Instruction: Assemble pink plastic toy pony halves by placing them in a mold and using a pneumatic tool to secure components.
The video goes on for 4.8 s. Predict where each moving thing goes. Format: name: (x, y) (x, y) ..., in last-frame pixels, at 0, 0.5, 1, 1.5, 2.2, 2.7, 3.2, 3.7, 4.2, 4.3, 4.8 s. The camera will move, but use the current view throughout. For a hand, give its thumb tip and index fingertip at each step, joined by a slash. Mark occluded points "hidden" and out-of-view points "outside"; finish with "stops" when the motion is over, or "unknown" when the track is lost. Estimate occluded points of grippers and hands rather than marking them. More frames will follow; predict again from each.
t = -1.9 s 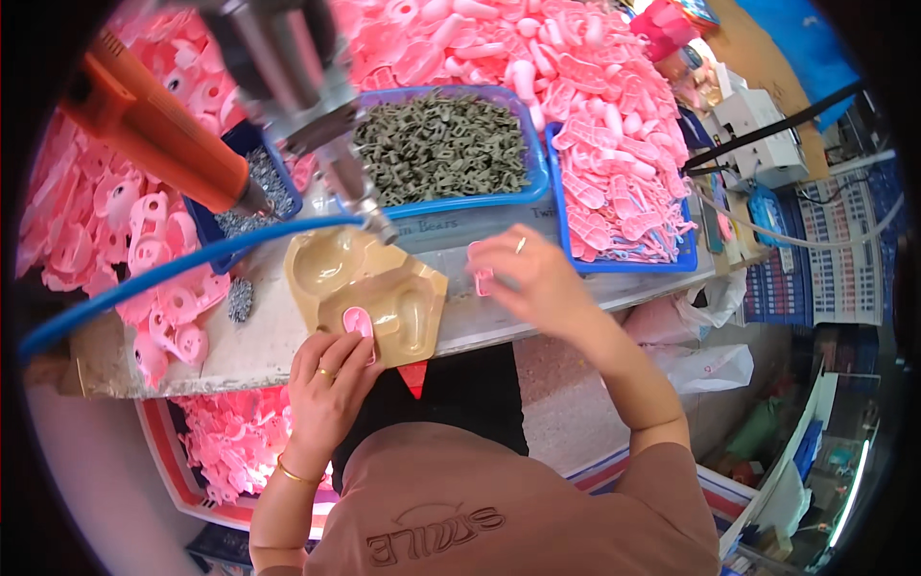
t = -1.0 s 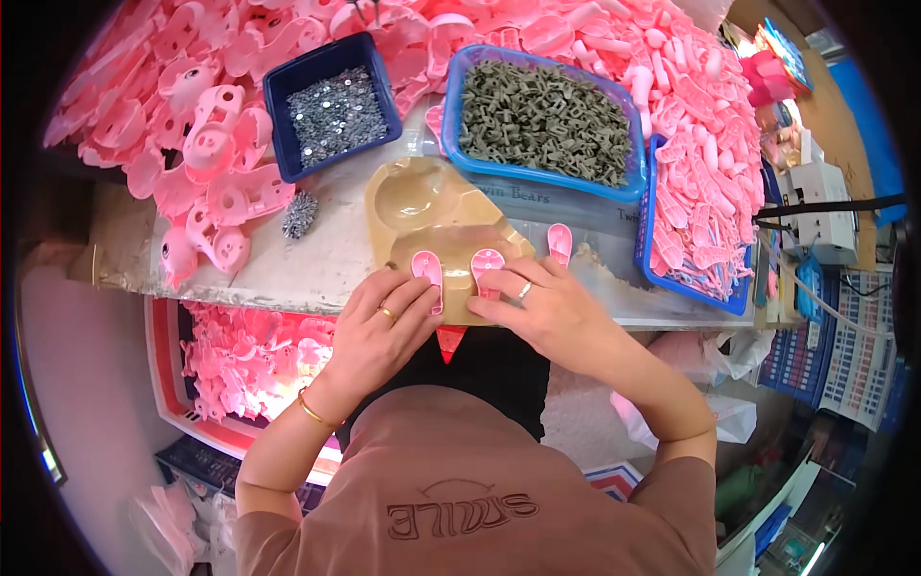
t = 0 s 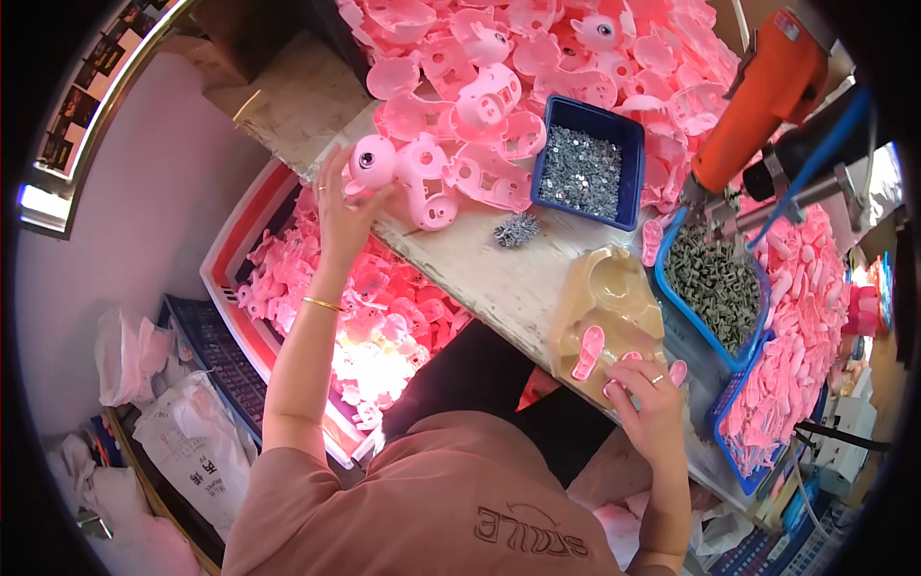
pink pony body half: (403, 173) (421, 215) (630, 321) (623, 331) (621, 327) (612, 327) stops
small olive-grey plastic clip: hidden hidden hidden hidden hidden hidden (678, 316) (618, 331) (619, 342) (619, 341) (623, 350)
left hand: (388, 190)/(345, 149) (393, 219)/(351, 131) (543, 309)/(544, 203) (580, 371)/(620, 314) (597, 375)/(633, 328) (596, 372)/(627, 325) (641, 352)/(676, 306) (612, 341)/(627, 326) (620, 339)/(628, 330) (621, 339)/(628, 330) (629, 328)/(629, 331)
right hand: (613, 388)/(613, 374) (585, 374)/(586, 350) (602, 386)/(627, 348) (632, 390)/(654, 352) (625, 386)/(650, 352) (716, 299)/(720, 291) (688, 320)/(689, 313) (735, 445)/(740, 439) (726, 441)/(729, 438) (725, 442)/(729, 440) (718, 439)/(725, 434)

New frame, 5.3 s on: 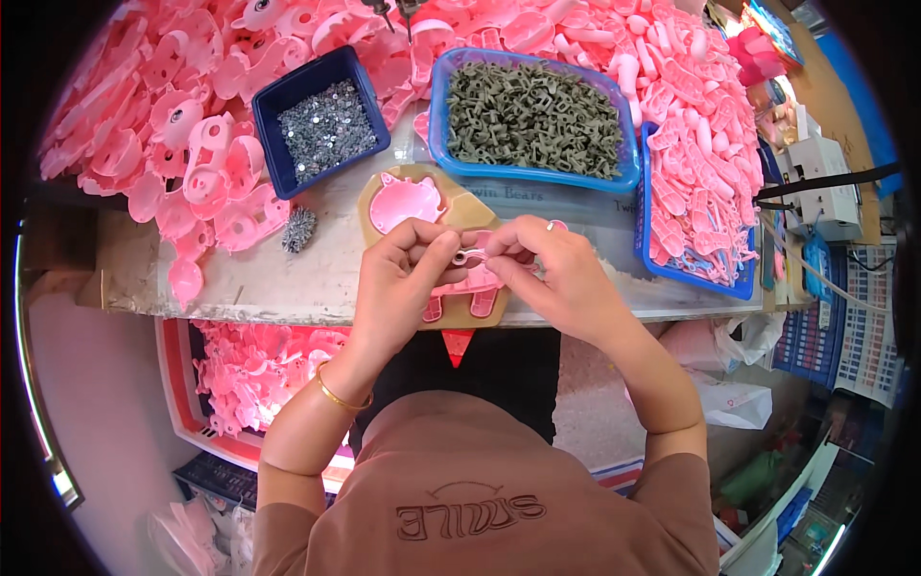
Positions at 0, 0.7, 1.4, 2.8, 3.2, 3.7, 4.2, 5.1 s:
small olive-grey plastic clip: (455, 256) (438, 259) (424, 266) hidden hidden (417, 263) stops
thin pink link rod: (476, 253) (456, 262) hidden hidden hidden (452, 262) stops
orange electric screwdriver: (344, 55) (344, 55) (344, 55) (344, 55) outside (281, 11) (338, 5) (468, 69)
left hand: (448, 234)/(458, 240) (423, 233)/(434, 233) (414, 302)/(424, 278) (426, 294)/(426, 263) (428, 287)/(430, 260) (320, 162)/(326, 156) (337, 154)/(330, 155) (455, 251)/(438, 236)
right hand: (494, 265)/(493, 252) (467, 266)/(459, 250) (439, 269)/(441, 256) (302, 137)/(310, 52) outside (235, 5)/outside (264, 46)/(272, 2) (363, 157)/(351, 102)

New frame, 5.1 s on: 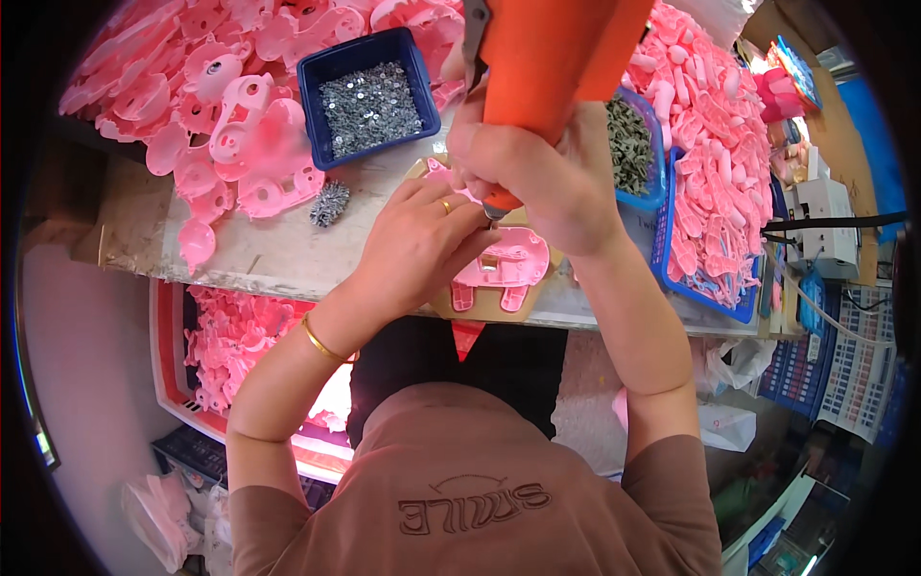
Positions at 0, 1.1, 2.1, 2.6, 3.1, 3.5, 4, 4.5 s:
pink pony body half: (486, 242) (486, 242) (486, 242) (486, 242) (477, 239) (453, 297) hidden hidden
pink pony leg piece: (462, 294) hidden hidden hidden hidden (393, 380) hidden hidden
pink pony leg piece: (512, 297) (512, 297) (512, 297) (512, 297) (512, 297) (469, 384) hidden hidden
pink pony leg piece: (584, 251) (584, 251) (584, 251) (584, 251) (584, 251) (584, 251) (575, 241) (463, 277)
orange electric screwdriver: (547, 72) (614, 135) (300, 5) stops
black pneumatic screwdriver with blue hose: hidden hidden outside (578, 98) (562, 101) (652, 44) outside outside
right hand: (458, 133)/(445, 78) (525, 197)/(537, 112) unknown

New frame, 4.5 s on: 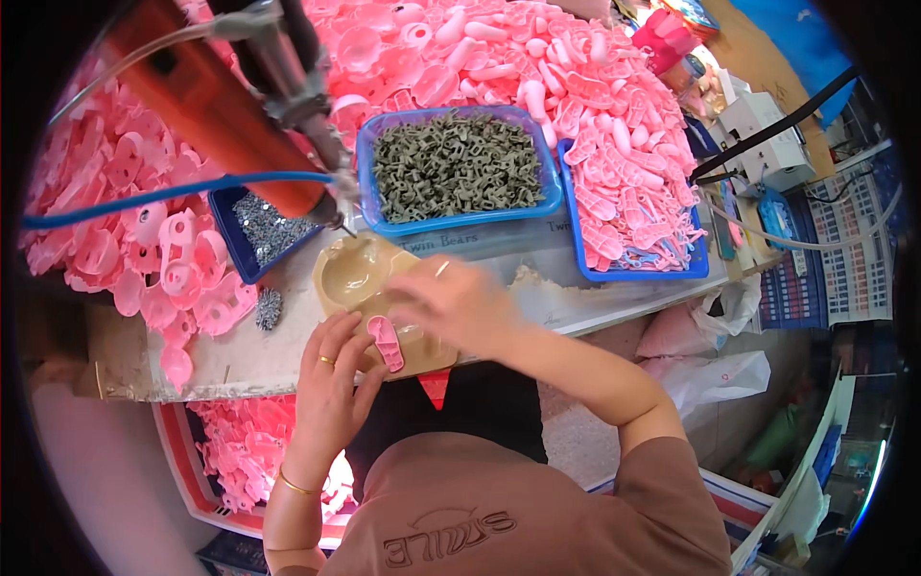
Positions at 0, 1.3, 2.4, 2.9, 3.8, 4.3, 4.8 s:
pink pony body half: hidden hidden (206, 413) (379, 354) (382, 304) (396, 299) (395, 297)
left hand: (379, 370)/(370, 336) (412, 367)/(398, 334) (210, 457)/(179, 437) (347, 409)/(294, 325) (370, 348)/(339, 299) (425, 338)/(402, 284) (425, 339)/(403, 286)
right hand: (397, 309)/(397, 286) (442, 318)/(432, 297) (441, 306)/(432, 295) (416, 370)/(398, 376) (453, 345)/(419, 291) (448, 327)/(431, 285) (480, 194)/(473, 173)

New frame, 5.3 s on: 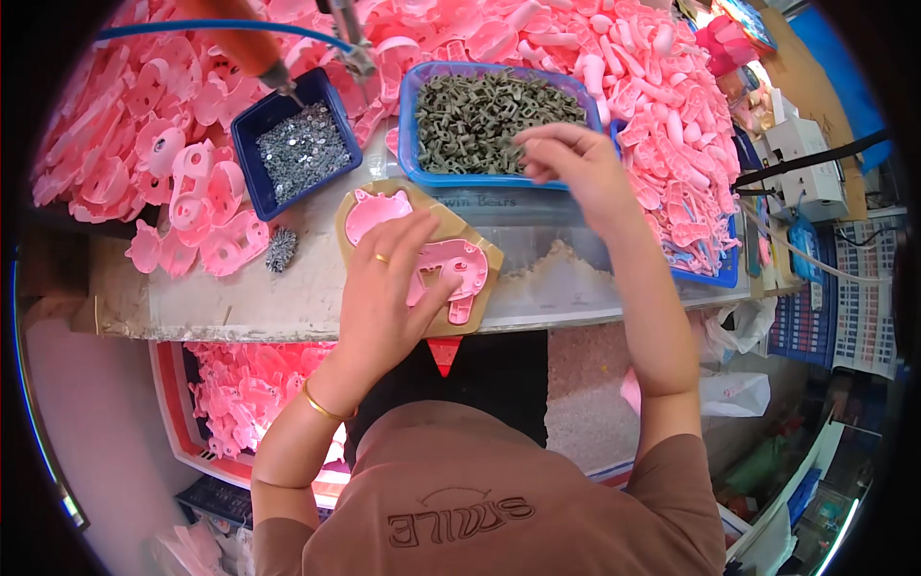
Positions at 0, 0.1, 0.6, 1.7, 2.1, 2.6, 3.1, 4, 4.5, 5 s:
small olive-grey plastic clip: (520, 150) (481, 193) (430, 260) (443, 265) (432, 250) (426, 268) (430, 264) (399, 271) stops
thin light blue link rod: hidden hidden hidden (600, 201) (484, 284) (458, 262) (467, 266) (431, 274) stops
left hand: (450, 280)/(435, 219) (457, 257)/(438, 207) (414, 251)/(418, 246) (426, 257)/(430, 250) (417, 238)/(418, 235) (417, 243)/(420, 248) (419, 247)/(420, 250) (338, 245)/(348, 237) (386, 299)/(387, 278) (400, 317)/(395, 288)
right hand: (527, 144)/(512, 140) (494, 186)/(476, 183) (679, 252)/(678, 241) (632, 205)/(620, 195) (461, 252)/(463, 240) (455, 267)/(460, 254) (460, 268)/(474, 262) (419, 283)/(417, 266) (419, 287)/(421, 272) (415, 281)/(410, 265)

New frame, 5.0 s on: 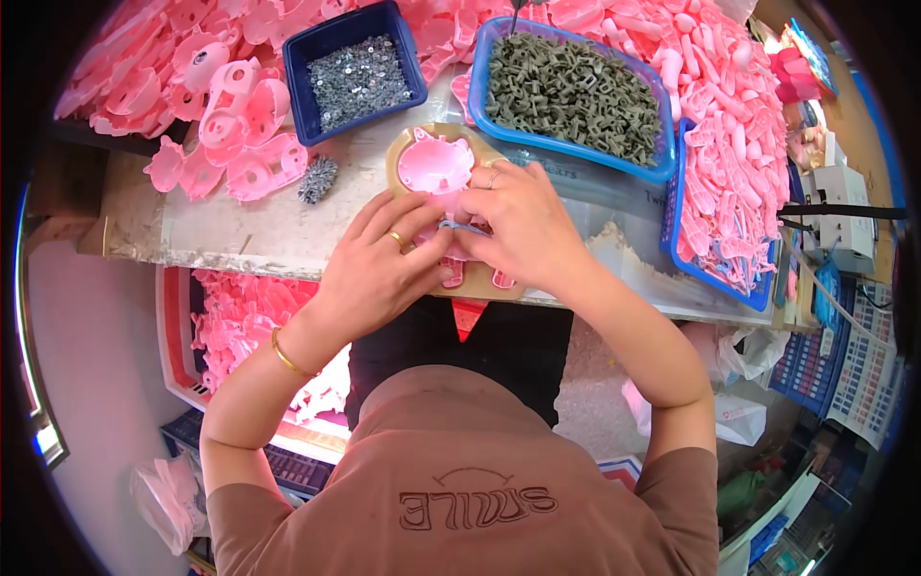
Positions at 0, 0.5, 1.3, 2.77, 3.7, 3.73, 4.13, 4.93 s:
left hand: (439, 270)/(441, 238) (435, 260)/(438, 228) (436, 258)/(446, 205) (436, 262)/(445, 234) (447, 253)/(446, 230) (439, 242)/(439, 220) (363, 118)/(369, 99) (387, 106)/(381, 97)
right hand: (463, 235)/(460, 217) (463, 240)/(470, 224) (457, 240)/(456, 218) (501, 236)/(503, 220) (376, 130)/(376, 66) (339, 96)/(348, 27) outside (359, 24)/outside

